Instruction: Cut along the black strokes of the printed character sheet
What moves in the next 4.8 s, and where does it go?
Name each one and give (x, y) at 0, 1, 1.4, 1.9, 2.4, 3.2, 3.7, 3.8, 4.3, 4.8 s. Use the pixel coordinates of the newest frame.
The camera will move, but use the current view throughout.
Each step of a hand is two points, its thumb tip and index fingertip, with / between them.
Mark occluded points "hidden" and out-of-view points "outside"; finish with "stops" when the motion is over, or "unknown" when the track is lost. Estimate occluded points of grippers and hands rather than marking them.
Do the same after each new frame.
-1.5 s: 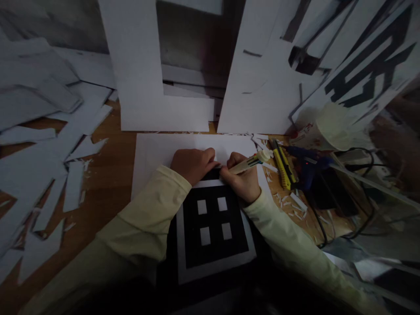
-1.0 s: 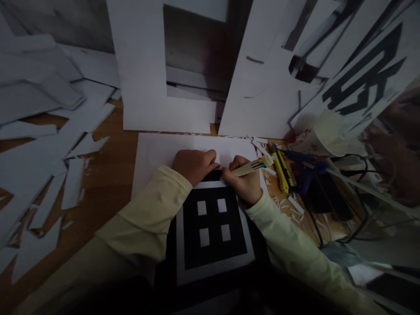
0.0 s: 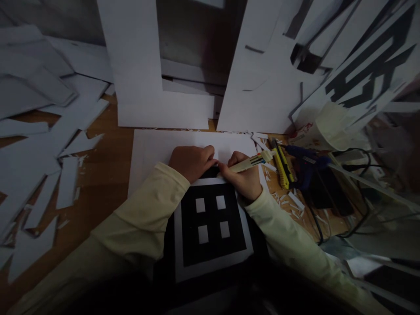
cream multicolor pen: (248, 163) (252, 162) (256, 162) (252, 164) (256, 164) (259, 162) (263, 163) (260, 163) (261, 162) (265, 163)
right hand: (218, 164)/(232, 172) (223, 164)/(236, 171) (228, 165)/(241, 172) (226, 164)/(238, 172) (229, 166)/(241, 172) (234, 166)/(246, 172) (235, 163)/(248, 171) (232, 164)/(244, 171) (235, 166)/(246, 170) (239, 166)/(249, 171)

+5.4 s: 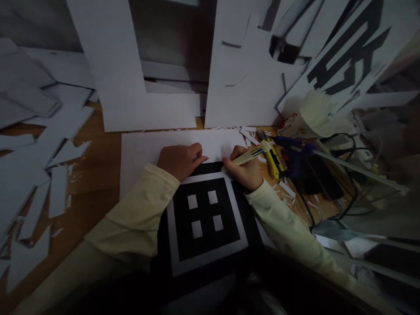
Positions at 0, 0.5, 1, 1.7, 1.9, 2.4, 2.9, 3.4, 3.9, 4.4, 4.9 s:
cream multicolor pen: (248, 156) (253, 154) (257, 155) (259, 155) (259, 155) (257, 156) (261, 156) stops
right hand: (224, 160)/(234, 164) (229, 160)/(238, 164) (232, 159)/(242, 163) (234, 160)/(243, 163) (235, 160)/(244, 164) (232, 159)/(242, 164) (235, 159)/(245, 164) (236, 156)/(247, 163) (237, 159)/(246, 163) (235, 157)/(246, 164) (238, 159)/(248, 164)

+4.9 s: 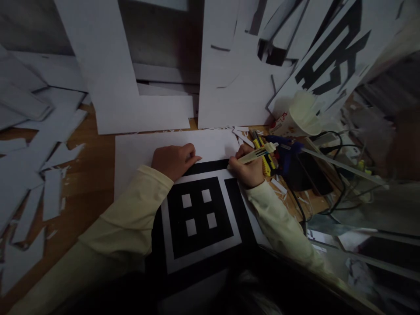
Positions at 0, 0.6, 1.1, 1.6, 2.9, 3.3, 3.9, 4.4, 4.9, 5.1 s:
right hand: (231, 159)/(240, 163) (235, 157)/(244, 162) (231, 155)/(242, 161) (232, 158)/(242, 163) (236, 158)/(245, 162) (237, 151)/(246, 159) (236, 151)/(245, 158) (238, 155)/(246, 160) stops

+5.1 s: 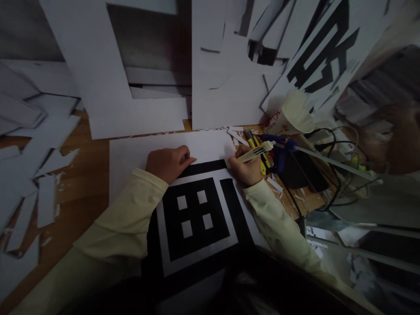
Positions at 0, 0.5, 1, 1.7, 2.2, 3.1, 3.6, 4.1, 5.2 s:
cream multicolor pen: (253, 153) (252, 154) (259, 157) (247, 152) (246, 153) (243, 153) stops
left hand: (195, 159)/(184, 159) (195, 159)/(184, 159) (195, 159)/(184, 160) (195, 160)/(184, 161) (196, 157)/(183, 160) (194, 157)/(183, 161) (193, 156)/(182, 160) (191, 155)/(182, 160) (166, 202)/(174, 179)
right hand: (231, 158)/(241, 162) (230, 158)/(240, 162) (234, 153)/(242, 160) (226, 147)/(232, 158) (226, 149)/(232, 158) (225, 150)/(230, 158) (223, 151)/(230, 158) (223, 151)/(228, 158) (223, 152)/(231, 160)

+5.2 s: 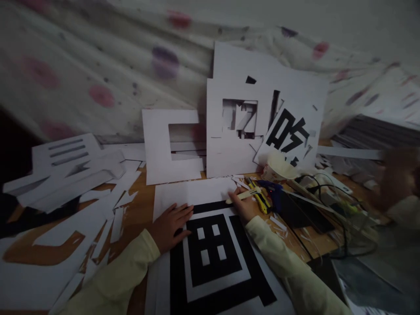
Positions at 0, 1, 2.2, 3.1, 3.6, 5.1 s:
cream multicolor pen: (243, 195) (210, 212) (200, 208) (202, 207) (202, 207) hidden
left hand: (189, 232)/(194, 213) (189, 237)/(192, 211) (191, 241)/(192, 213) stops
right hand: (229, 193)/(236, 199) (189, 209)/(194, 211) stops

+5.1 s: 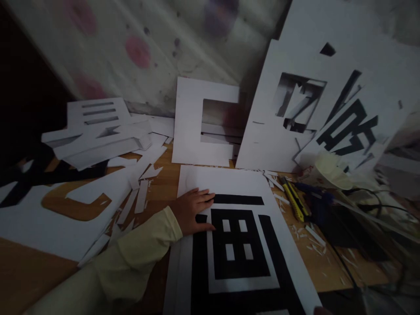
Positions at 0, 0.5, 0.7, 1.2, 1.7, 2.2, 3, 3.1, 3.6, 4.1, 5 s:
cream multicolor pen: hidden hidden hidden (243, 198) (234, 199) stops

